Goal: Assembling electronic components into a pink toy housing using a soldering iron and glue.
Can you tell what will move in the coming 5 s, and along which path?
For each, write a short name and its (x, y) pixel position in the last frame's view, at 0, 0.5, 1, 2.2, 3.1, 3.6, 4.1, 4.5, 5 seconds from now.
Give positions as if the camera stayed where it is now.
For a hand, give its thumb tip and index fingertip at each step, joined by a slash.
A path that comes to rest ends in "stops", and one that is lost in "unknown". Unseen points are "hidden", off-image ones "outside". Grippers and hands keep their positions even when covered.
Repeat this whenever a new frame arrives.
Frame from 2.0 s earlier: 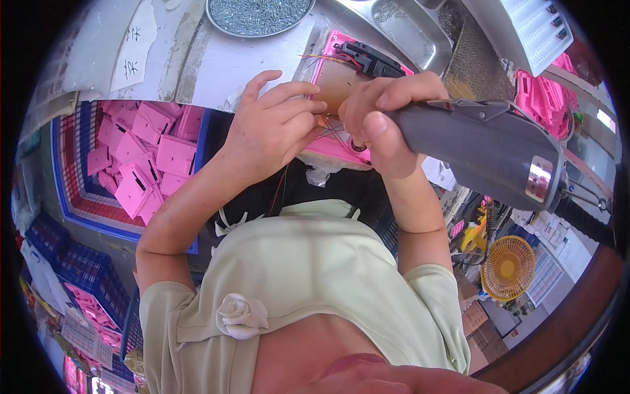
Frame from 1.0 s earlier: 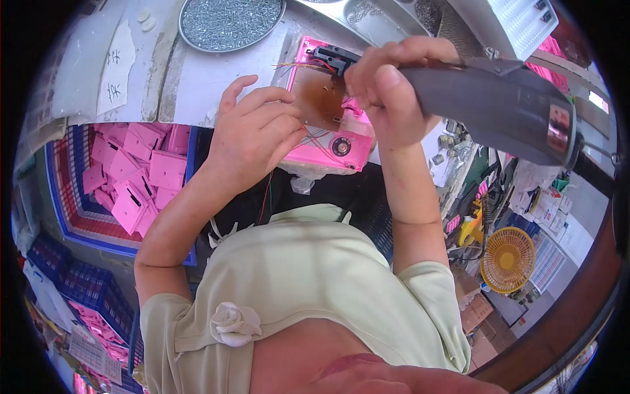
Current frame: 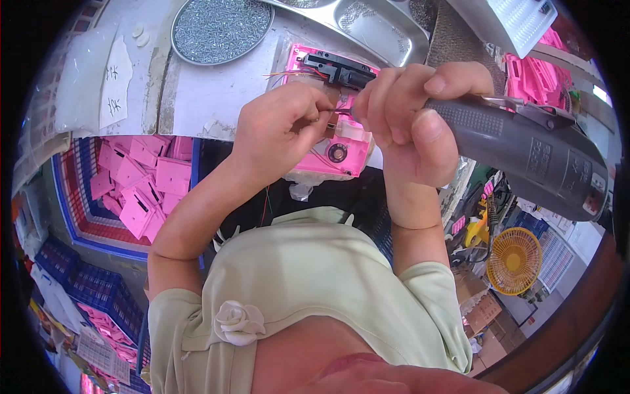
grey electric screwdriver: (507, 146) (489, 123) (472, 124) (468, 91) (502, 59) hidden hidden hidden hidden
left hand: (324, 121)/(310, 119) (302, 123)/(299, 119) (299, 137)/(297, 130) (295, 143)/(289, 123) (320, 141)/(315, 110) (317, 130)/(314, 106) (306, 135)/(322, 109) (305, 136)/(320, 113) (335, 129)/(341, 112)
right hand: (425, 121)/(432, 71) (381, 90)/(404, 63) (342, 88)/(371, 78) (308, 69)/(333, 39) (439, 70)/(490, 0) (369, 125)/(413, 84) (354, 139)/(364, 131) (354, 140)/(365, 129) (383, 146)/(395, 130)

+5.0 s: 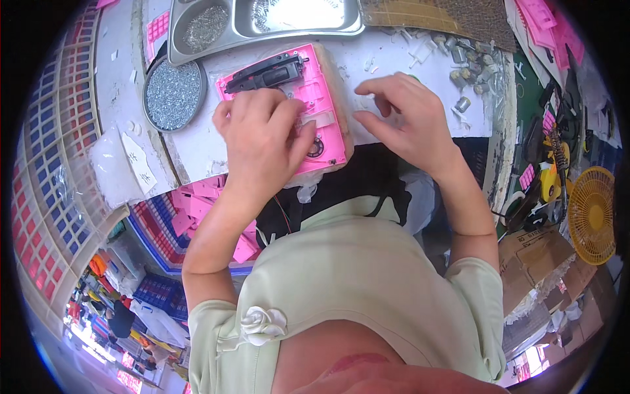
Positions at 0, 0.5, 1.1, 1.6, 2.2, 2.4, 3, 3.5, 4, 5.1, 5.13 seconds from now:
small silver motor: hidden hidden hidden (427, 81) (395, 187) (434, 162) (430, 163) (422, 164) (440, 127) (434, 106) (434, 107)
left hand: (305, 125)/(297, 108) (307, 117)/(298, 114) (297, 130)/(295, 127) (288, 161)/(283, 140) (383, 205)/(388, 177) (373, 42)/(372, 25) outside outside outside outside outside
right hand: (362, 119)/(362, 97) (343, 146)/(341, 129) (418, 75)/(419, 71) (428, 91)/(433, 70) (411, 205)/(403, 181) (438, 196)/(424, 138) (430, 195)/(419, 143) (423, 197)/(410, 145) (431, 151)/(433, 107) (425, 128)/(427, 90) (425, 129)/(427, 90)

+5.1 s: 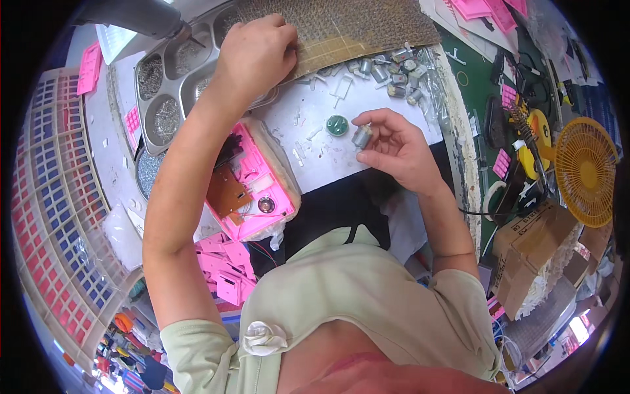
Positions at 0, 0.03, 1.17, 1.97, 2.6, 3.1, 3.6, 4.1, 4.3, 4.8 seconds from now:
small silver motor: (362, 137) (363, 137) (368, 119) (355, 112) (366, 109) (363, 112) (358, 119) (343, 123) (339, 123) (273, 204)
small white plastic piece: hidden hidden (270, 36) (260, 202) (255, 188) (254, 200) (253, 210) (264, 210) (271, 217) (274, 217)
left hand: (284, 51)/(288, 41) (284, 51)/(288, 42) (287, 42)/(280, 41) (250, 204)/(258, 193) (249, 194)/(250, 183) (241, 209)/(249, 199) (247, 214)/(244, 204) (260, 218)/(257, 209) (270, 220)/(262, 206) (271, 222)/(256, 208)
right hand: (358, 161)/(352, 124) (358, 161)/(353, 124) (366, 136)/(361, 110) (363, 123)/(343, 102) (360, 128)/(359, 92) (360, 130)/(354, 97) (362, 133)/(351, 108) (352, 126)/(330, 106) (336, 151)/(323, 119) (280, 221)/(259, 191)

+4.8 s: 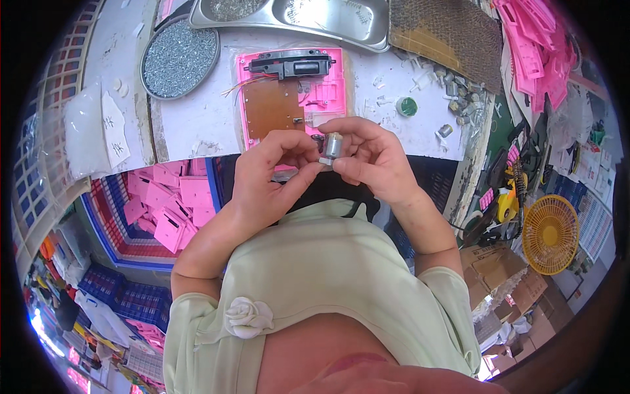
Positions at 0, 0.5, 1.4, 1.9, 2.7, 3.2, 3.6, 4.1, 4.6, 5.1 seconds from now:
small silver motor: (333, 147) (333, 164) (322, 161) (323, 158) (336, 92) stops
small white plastic piece: (325, 162) (316, 161) (308, 156) (310, 156) hidden hidden hidden hidden hidden hidden
thin yellow wire: (240, 85) (240, 85) (240, 85) (240, 85) (240, 85) (240, 85) (249, 84) (255, 94) stops
left hand: (314, 166)/(310, 143) (311, 166)/(306, 157) (299, 164)/(294, 155) (303, 158)/(300, 149) (317, 135)/(323, 123) (295, 145)/(300, 134) (248, 102)/(240, 78) (254, 104)/(251, 93) (252, 103)/(251, 94) (251, 104)/(248, 99)
right hand: (333, 168)/(320, 127) (328, 175)/(321, 147) (324, 166)/(319, 151) (327, 162)/(323, 149) (344, 102)/(341, 82) (341, 102)/(340, 86) (337, 100)/(337, 86) (337, 104)/(337, 87) (338, 105)/(335, 85) (341, 105)/(338, 82)

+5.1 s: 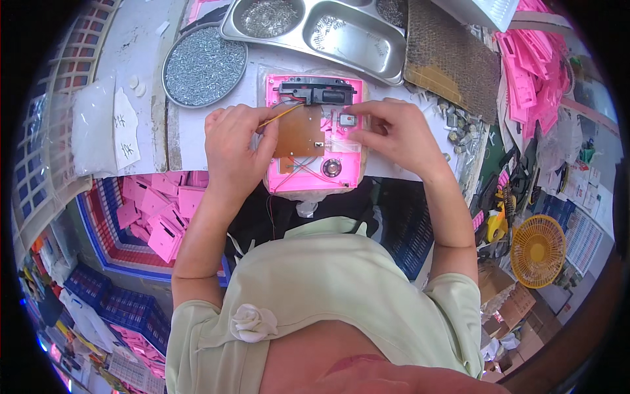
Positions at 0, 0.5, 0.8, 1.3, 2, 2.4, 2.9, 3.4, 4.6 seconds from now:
black soldering iron: (508, 217) (508, 217) (508, 217) (508, 217) (508, 217) (508, 217) (508, 217) (505, 244) (412, 174)
thin yellow wire: (278, 116) (284, 124) (292, 131) (331, 135) (339, 115) (336, 112) (332, 123) hidden (341, 126)
thin red wire: (280, 105) (287, 116) (291, 122) (270, 104) stops
left hand: (274, 123)/(272, 117) (278, 130)/(278, 126) (275, 131)/(275, 127) (255, 129)/(256, 107) (333, 116)/(334, 111) (330, 113)/(331, 113) (323, 124)/(325, 120) (336, 129)/(336, 123) (335, 130)/(335, 124)
right hand: (356, 132)/(355, 110) (302, 120)/(293, 111) (306, 122)/(301, 113) (329, 132)/(331, 123) (347, 119)/(350, 111) (343, 123)/(346, 114) (496, 213)/(497, 206) (507, 261)/(508, 258) (390, 183)/(400, 168)

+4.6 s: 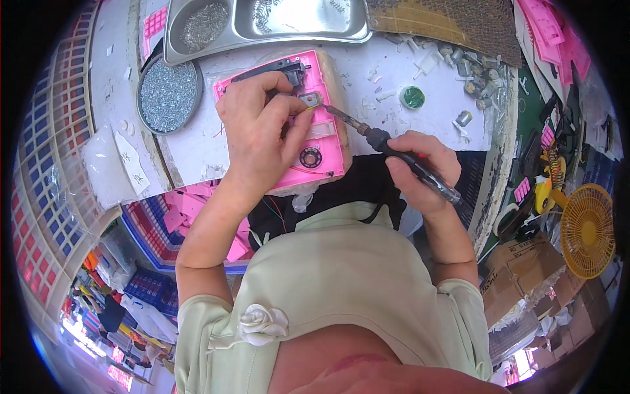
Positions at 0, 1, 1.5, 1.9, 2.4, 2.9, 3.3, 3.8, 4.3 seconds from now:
black soldering iron: (396, 152) (407, 146) (395, 140) (391, 138) (397, 139) (415, 136) (399, 125) (254, 76) (256, 67)
thin yellow wire: (309, 108) (307, 101) hidden hidden hidden (286, 106) (286, 106) hidden hidden
thin red wire: (236, 108) (236, 108) (236, 108) (236, 108) (236, 108) (236, 108) (230, 108) (262, 99) (267, 90)
left hand: (306, 115)/(299, 109) (304, 111)/(300, 106) (306, 109)/(300, 103) (306, 109)/(298, 104) (307, 108)/(299, 104) (262, 118)/(237, 82) (223, 123)/(219, 121) (259, 102)/(261, 96) (264, 108)/(268, 88)
right hand: (385, 162)/(392, 143) (394, 155)/(404, 135) (383, 152)/(393, 132) (382, 152)/(389, 130) (385, 150)/(395, 131) (405, 142)/(415, 123) (399, 127)/(410, 104) (274, 114)/(254, 62) (275, 93)/(255, 51)

